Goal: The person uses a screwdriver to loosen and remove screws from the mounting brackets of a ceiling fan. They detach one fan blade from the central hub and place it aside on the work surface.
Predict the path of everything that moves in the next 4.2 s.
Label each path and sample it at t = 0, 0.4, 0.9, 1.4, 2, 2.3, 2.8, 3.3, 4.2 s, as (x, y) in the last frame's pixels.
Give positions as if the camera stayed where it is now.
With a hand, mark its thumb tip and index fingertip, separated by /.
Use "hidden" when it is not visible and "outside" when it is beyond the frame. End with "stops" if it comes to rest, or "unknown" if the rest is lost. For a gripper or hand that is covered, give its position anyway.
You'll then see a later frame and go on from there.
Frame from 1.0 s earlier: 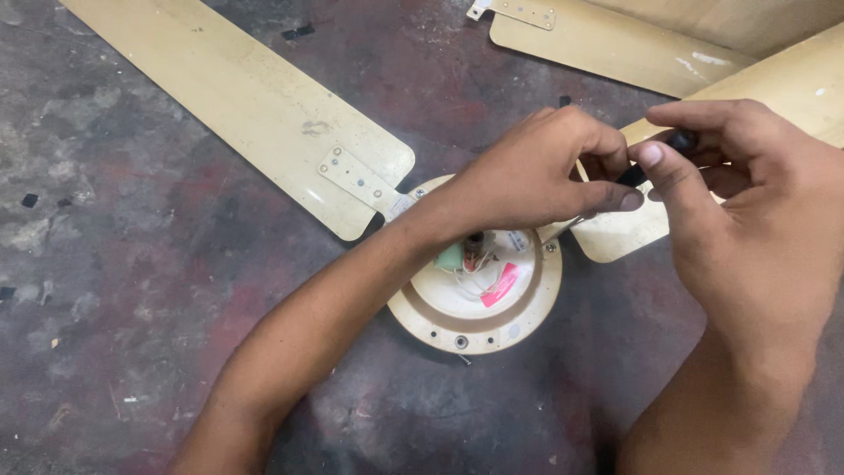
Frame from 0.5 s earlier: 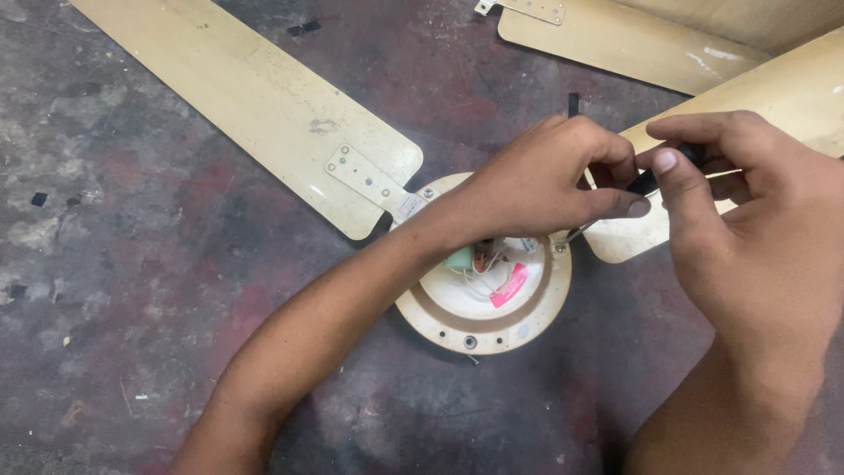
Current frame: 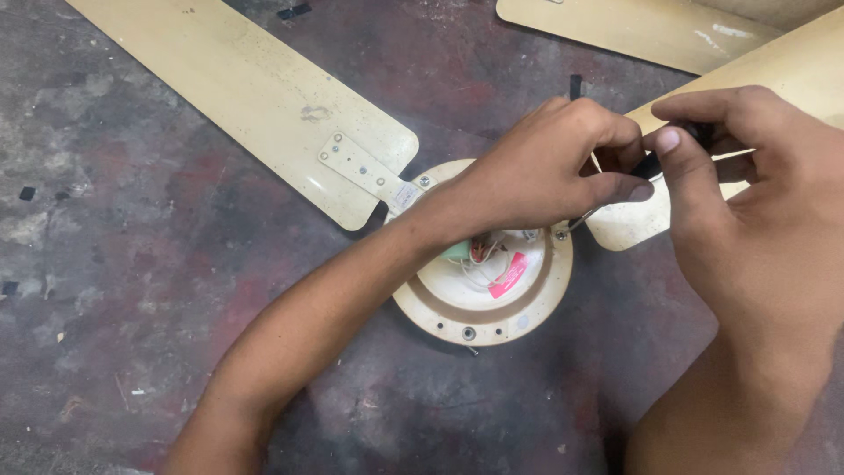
left hand: (647, 191)/(627, 181) (643, 194)/(605, 182) (644, 209)/(604, 192) (636, 205)/(606, 198) (663, 196)/(626, 196) (666, 200)/(624, 192) (648, 200)/(622, 196) (656, 217)/(607, 206) (658, 183)/(619, 166)
right hand: (671, 130)/(676, 111) (649, 125)/(670, 114) (693, 141)/(710, 160) (681, 145)/(691, 158) (674, 147)/(658, 149) (674, 153)/(665, 128) (660, 139)/(700, 175) (680, 153)/(644, 138) (708, 155)/(684, 131)

